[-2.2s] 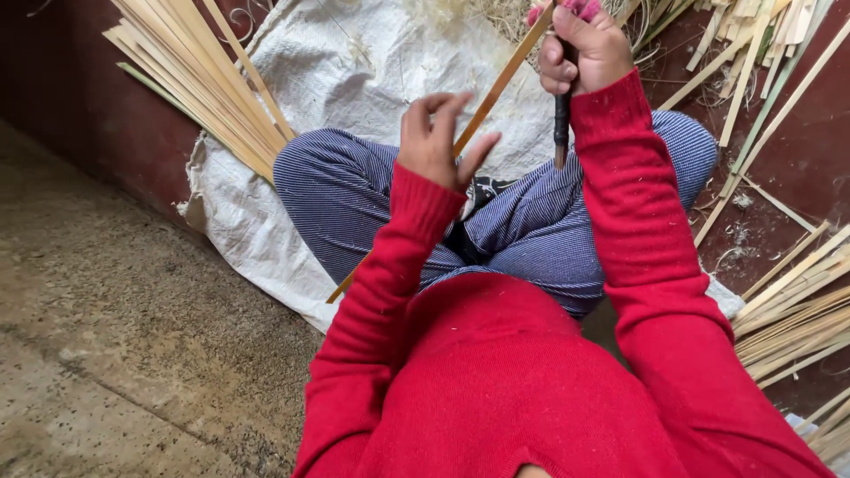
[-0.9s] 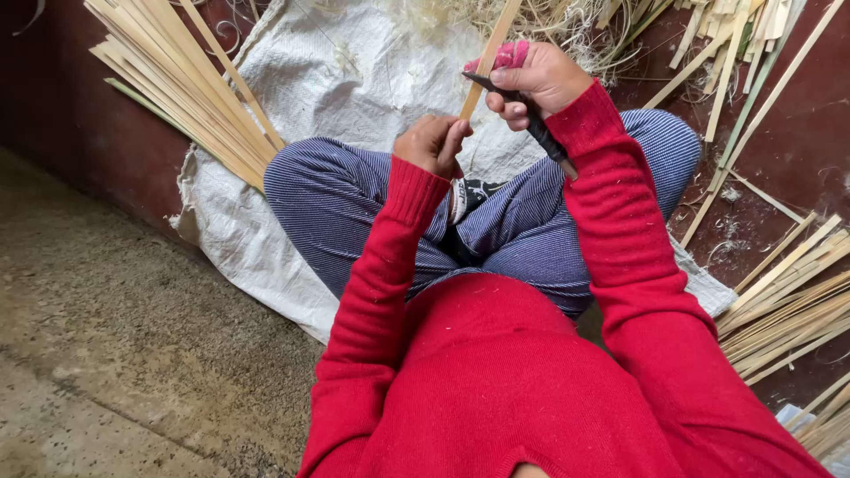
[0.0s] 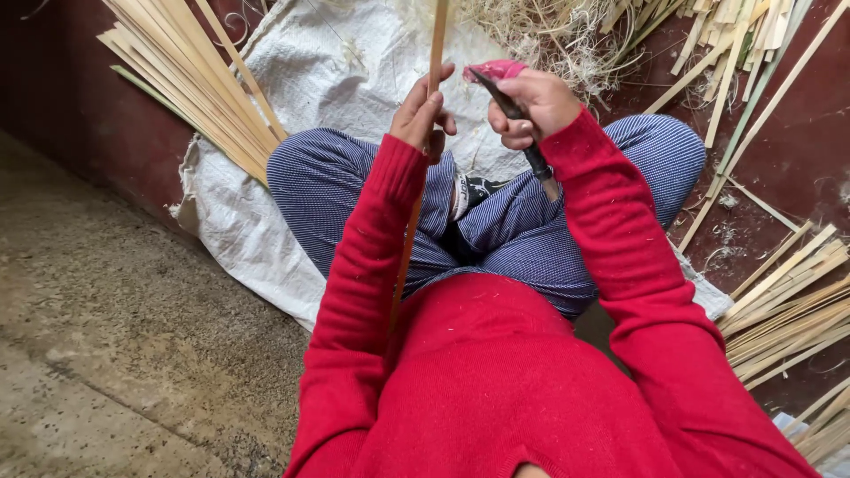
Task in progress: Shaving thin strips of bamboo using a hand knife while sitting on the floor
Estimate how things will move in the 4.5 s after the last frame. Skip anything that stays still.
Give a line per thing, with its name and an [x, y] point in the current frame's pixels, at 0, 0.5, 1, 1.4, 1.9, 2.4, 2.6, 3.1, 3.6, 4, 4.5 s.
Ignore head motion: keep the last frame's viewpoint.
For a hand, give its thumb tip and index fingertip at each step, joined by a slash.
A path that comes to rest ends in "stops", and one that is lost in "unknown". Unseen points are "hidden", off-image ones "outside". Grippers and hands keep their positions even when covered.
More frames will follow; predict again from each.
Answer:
long thin bamboo strip: [434, 82] [475, 89] [475, 89] [473, 97] [470, 106] [465, 112] [465, 109] [477, 143] [456, 116] [458, 126] [460, 117]
black-handled knife: [519, 126] [512, 143] [511, 142] [510, 149] [508, 148] [508, 150] [512, 150] [577, 92] [500, 161] [507, 142] [496, 159]
left hand: [439, 93]/[454, 72] [471, 116]/[469, 115] [470, 117]/[466, 131] [465, 123]/[456, 141] [467, 134]/[463, 149] [466, 138]/[474, 152] [467, 134]/[467, 164] [456, 191]/[457, 220] [451, 160]/[461, 150] [449, 149]/[461, 164] [443, 153]/[451, 160]
right hand: [501, 86]/[471, 71] [477, 111]/[471, 117] [473, 110]/[465, 103] [469, 116]/[463, 98] [468, 122]/[468, 133] [465, 127]/[469, 144] [467, 122]/[476, 139] [543, 27]/[539, 39] [459, 134]/[442, 129] [468, 116]/[456, 107] [456, 135]/[455, 128]

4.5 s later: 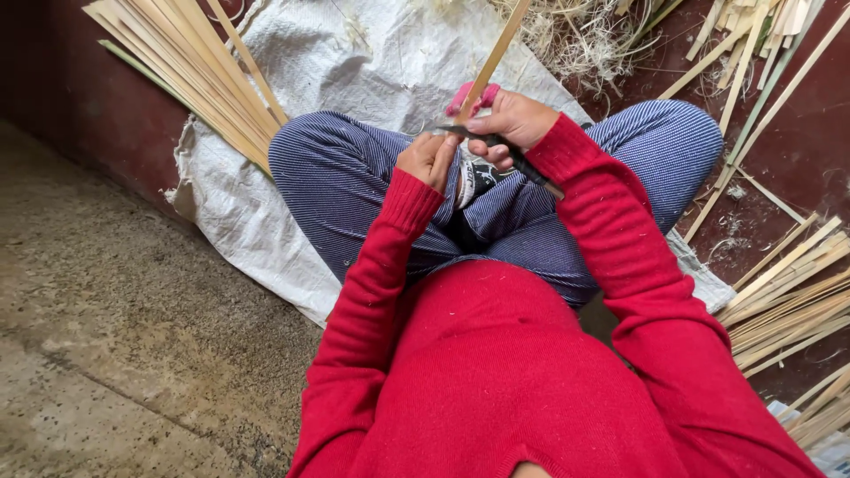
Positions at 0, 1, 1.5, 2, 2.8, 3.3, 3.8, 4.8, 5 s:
long thin bamboo strip: [469, 104] [432, 131] [470, 82] [473, 82] [461, 108] [461, 120] [467, 113] [471, 96] [467, 92]
black-handled knife: [506, 149] [640, 49] [547, 113] [520, 126] [527, 126] [555, 97] [528, 119] [546, 97] [525, 127]
left hand: [450, 141]/[458, 148] [418, 183]/[436, 178] [460, 102]/[477, 99] [467, 113]/[461, 124] [461, 124]/[466, 139] [452, 150]/[459, 164] [458, 141]/[452, 152] [466, 110]/[487, 103] [458, 121]/[469, 115]
right hand: [465, 122]/[464, 115] outside [508, 60]/[479, 44] [476, 89]/[462, 82] [478, 89]/[477, 87] [523, 47]/[516, 44] [480, 92]/[465, 81] [516, 44]/[528, 74] [483, 90]/[451, 81]

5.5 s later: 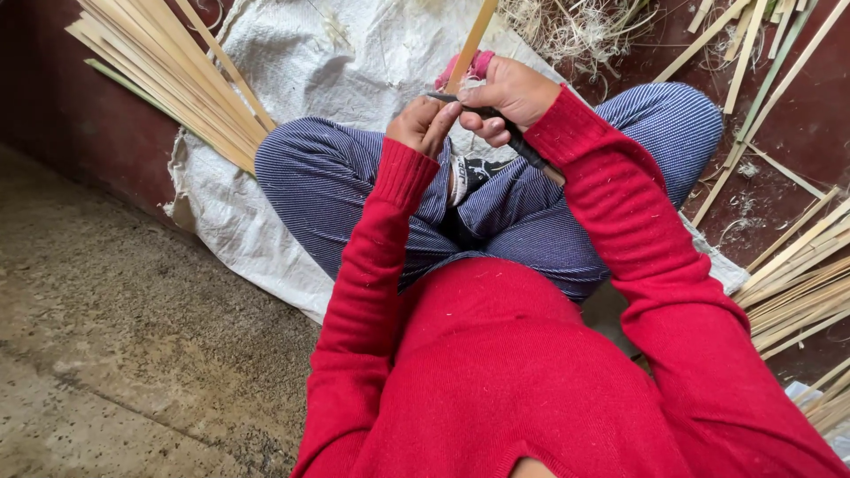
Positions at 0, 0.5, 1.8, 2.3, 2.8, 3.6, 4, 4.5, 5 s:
long thin bamboo strip: [456, 80] [448, 84] [455, 83] [460, 82] [482, 114] [456, 135] [432, 115] [473, 148] [478, 134]
black-handled knife: [505, 127] [523, 111] [511, 136] [518, 136] [564, 78] [556, 96] [579, 63] [591, 74] [583, 80]
left hand: [455, 107]/[446, 134] [441, 108]/[452, 103] [464, 110]/[462, 98] [472, 116]/[453, 143] [474, 150]/[476, 164] [432, 190]/[445, 193] [414, 195]/[425, 197] [488, 357]/[523, 328] [458, 166]/[454, 140]
right hand: [457, 99]/[445, 87] [479, 63]/[458, 44] [458, 103]/[443, 81] [469, 105]/[470, 117] [530, 20]/[509, 19] [521, 30]/[501, 27] outside outside/[567, 2] outside/[556, 28]

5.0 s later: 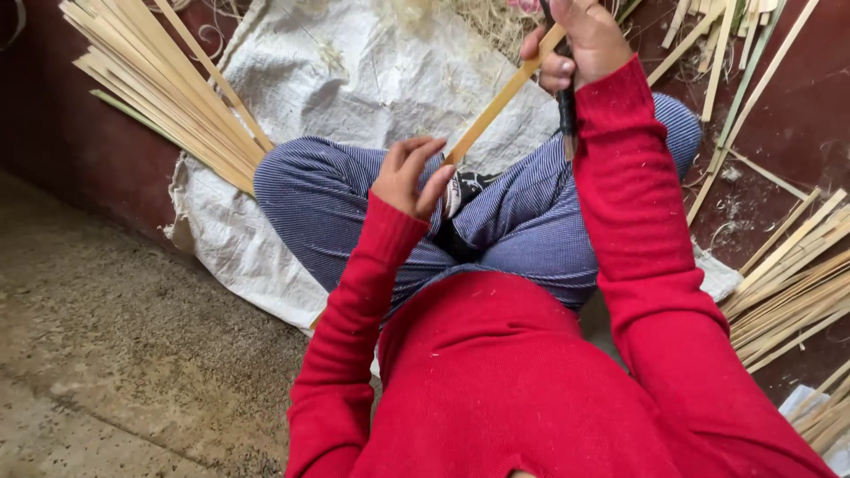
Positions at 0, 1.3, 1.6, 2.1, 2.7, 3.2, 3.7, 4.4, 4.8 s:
long thin bamboo strip: [467, 141] [443, 117] [443, 113] [445, 161] [476, 141] [505, 122] [504, 107] [451, 108] [442, 104]
black-handled knife: [564, 86] [508, 115] [502, 116] [518, 100] [533, 86] [551, 100] [564, 81] [542, 67] [519, 111]
left hand: [449, 172]/[445, 148] [435, 147]/[435, 146] [436, 134]/[436, 132] [435, 198]/[438, 195] [460, 198]/[462, 186] outside [467, 122]/[496, 143] [447, 125]/[463, 116] [441, 123]/[458, 118]
right hand: outside/[536, 40] [464, 86]/[448, 72] [453, 98]/[445, 82] [480, 73]/[467, 62] [512, 21]/[470, 23] [550, 14]/[484, 57] outside/[537, 43] [519, 17]/outside [481, 72]/[457, 72]

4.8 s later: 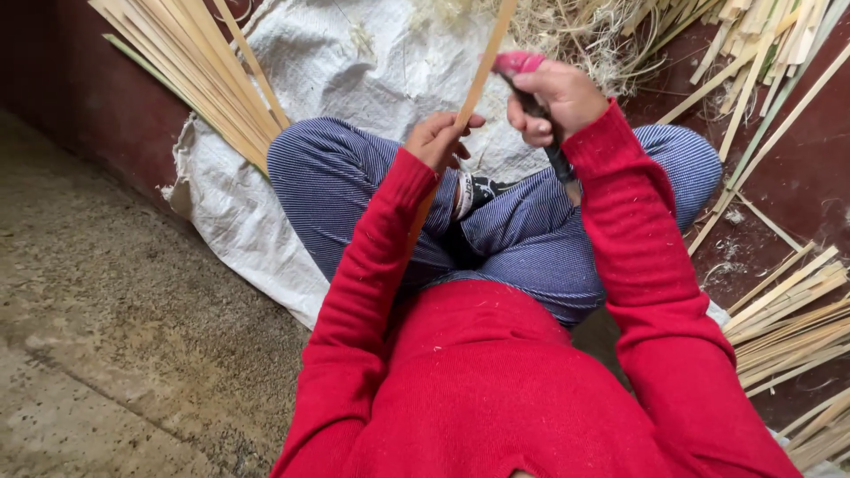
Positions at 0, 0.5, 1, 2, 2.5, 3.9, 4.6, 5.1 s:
long thin bamboo strip: [466, 110] [475, 109] [476, 133] [467, 126] [460, 141] [479, 140] [472, 145] [468, 130]
black-handled knife: [545, 130] [531, 136] [556, 128] [528, 143] [531, 141] [571, 109] [567, 100] [537, 126]
left hand: [462, 129]/[479, 126] [468, 127]/[473, 136] [468, 160]/[463, 168] [462, 147]/[468, 159] [454, 160]/[460, 173] [455, 181]/[458, 194] [446, 199]/[452, 212] [458, 156]/[462, 170]
right hand: [514, 86]/[490, 81] [496, 98]/[504, 97] [520, 77]/[516, 57] [484, 114]/[466, 107] [491, 109]/[487, 101] [524, 63]/[532, 57] [536, 54]/[539, 53] [500, 84]/[496, 80]

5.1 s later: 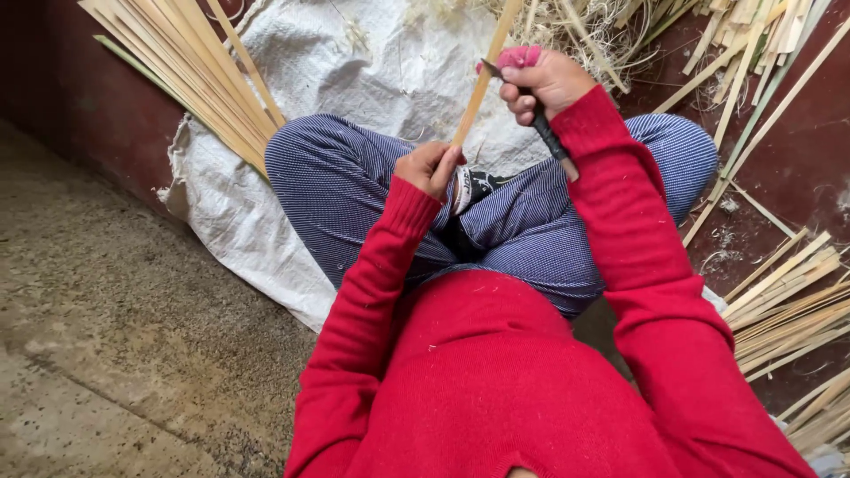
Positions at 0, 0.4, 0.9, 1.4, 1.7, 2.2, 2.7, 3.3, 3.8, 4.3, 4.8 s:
long thin bamboo strip: [466, 122] [458, 113] [457, 110] [463, 137] [452, 115] [456, 107] [463, 99] [455, 103] [466, 91] [461, 98] [461, 122]
black-handled knife: [535, 117] [516, 142] [517, 138] [542, 112] [516, 145] [504, 157] [511, 152] [507, 154] [518, 138] [510, 153] [532, 113]
left hand: [457, 149]/[461, 163] [453, 139]/[462, 154] [452, 125]/[462, 142] [459, 158]/[468, 149] [452, 135]/[463, 129] [457, 136]/[445, 152] [460, 134]/[464, 154] [453, 126]/[453, 128] [466, 114]/[464, 127] [449, 128]/[459, 137] [446, 165]/[456, 177]
right hand: [497, 76]/[493, 71] [481, 106]/[473, 100] [474, 109]/[473, 107] [516, 60]/[504, 53] [483, 107]/[472, 92] [460, 125]/[444, 112] [465, 103]/[463, 115] [459, 121]/[446, 106] [472, 103]/[477, 113] [470, 113]/[455, 111] [496, 68]/[496, 62]

